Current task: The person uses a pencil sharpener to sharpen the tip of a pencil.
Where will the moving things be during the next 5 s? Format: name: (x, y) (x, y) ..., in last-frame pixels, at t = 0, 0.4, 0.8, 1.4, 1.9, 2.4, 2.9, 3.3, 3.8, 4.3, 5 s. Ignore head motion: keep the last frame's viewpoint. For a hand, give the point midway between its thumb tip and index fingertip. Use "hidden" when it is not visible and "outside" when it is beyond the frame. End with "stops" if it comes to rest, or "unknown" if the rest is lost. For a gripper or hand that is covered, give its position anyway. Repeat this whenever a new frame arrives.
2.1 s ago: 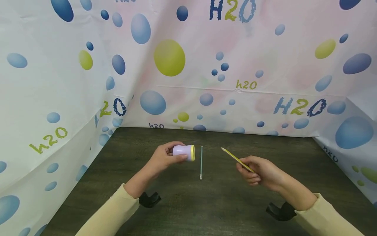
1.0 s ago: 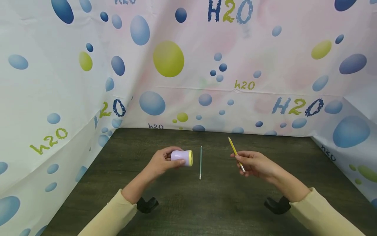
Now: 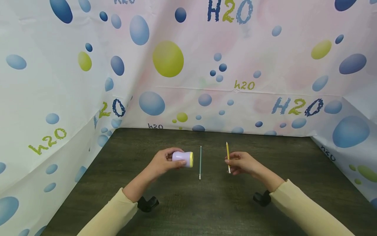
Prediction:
yellow pencil: (228, 157) (226, 159) (223, 163) (221, 164) (221, 164) (220, 164) (218, 165) (218, 165) (219, 160) stops
right hand: (226, 160) (224, 162) (221, 165) (220, 167) (219, 167) (219, 166) (219, 166) (219, 166) (220, 165) (224, 166) (211, 167)

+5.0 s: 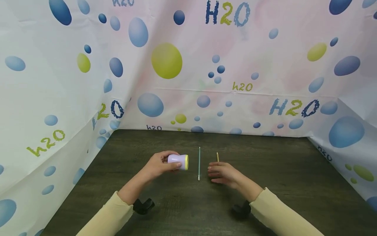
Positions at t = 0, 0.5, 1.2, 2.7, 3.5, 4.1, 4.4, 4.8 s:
lavender pencil sharpener with yellow end: (178, 162) (178, 162) (179, 163) (180, 162) (177, 157) (175, 153) (176, 152) (177, 150)
teal pencil: (199, 163) (199, 163) (199, 163) (200, 162) (199, 160) (201, 159) (206, 159) (213, 156)
left hand: (180, 161) (180, 161) (181, 161) (182, 161) (178, 156) (177, 152) (178, 151) (178, 149)
right hand: (210, 168) (200, 167) (200, 167) (199, 165) (198, 163) (201, 162) (204, 162) (211, 159)

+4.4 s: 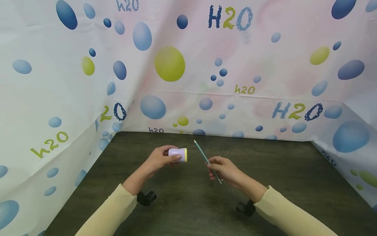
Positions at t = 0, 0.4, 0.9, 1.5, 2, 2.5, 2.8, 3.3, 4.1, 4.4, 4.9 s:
lavender pencil sharpener with yellow end: (178, 155) (179, 153) (181, 153) (187, 154) (193, 158) (197, 159) (199, 162) (195, 158) (196, 157) (197, 161) (196, 157)
teal pencil: (208, 162) (215, 159) (220, 159) (222, 158) (221, 158) (223, 161) (223, 167) (221, 159) stops
left hand: (179, 154) (180, 152) (182, 151) (188, 152) (195, 157) (198, 160) (201, 164) (197, 159) (198, 157) (200, 161) (199, 158)
right hand: (206, 165) (213, 162) (221, 162) (224, 160) (221, 158) (221, 160) (221, 171) (222, 160) (220, 157) (219, 163) (221, 162)

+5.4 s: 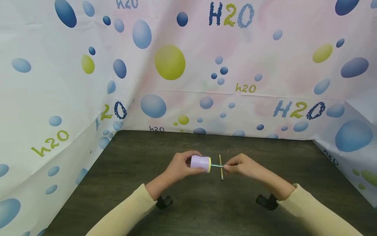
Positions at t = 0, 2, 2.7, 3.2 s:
lavender pencil sharpener with yellow end: (201, 164) (202, 168) (199, 161) (196, 157)
teal pencil: (225, 167) hidden (225, 164) (222, 158)

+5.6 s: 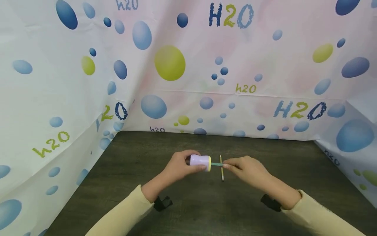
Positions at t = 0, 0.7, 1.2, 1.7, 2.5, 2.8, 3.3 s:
left hand: (203, 164) (203, 169) (201, 163) (203, 166) (201, 162) (199, 155) (200, 164)

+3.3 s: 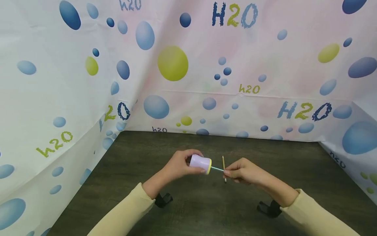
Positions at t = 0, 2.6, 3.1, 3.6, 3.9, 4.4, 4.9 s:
lavender pencil sharpener with yellow end: (200, 164) (204, 165) (202, 160) (200, 164) (197, 155) (198, 159) (200, 159)
teal pencil: (226, 172) hidden (227, 160) (225, 174) (222, 156) (224, 158) (226, 160)
left hand: (203, 165) (206, 165) (205, 159) (202, 163) (200, 154) (202, 159) (205, 157)

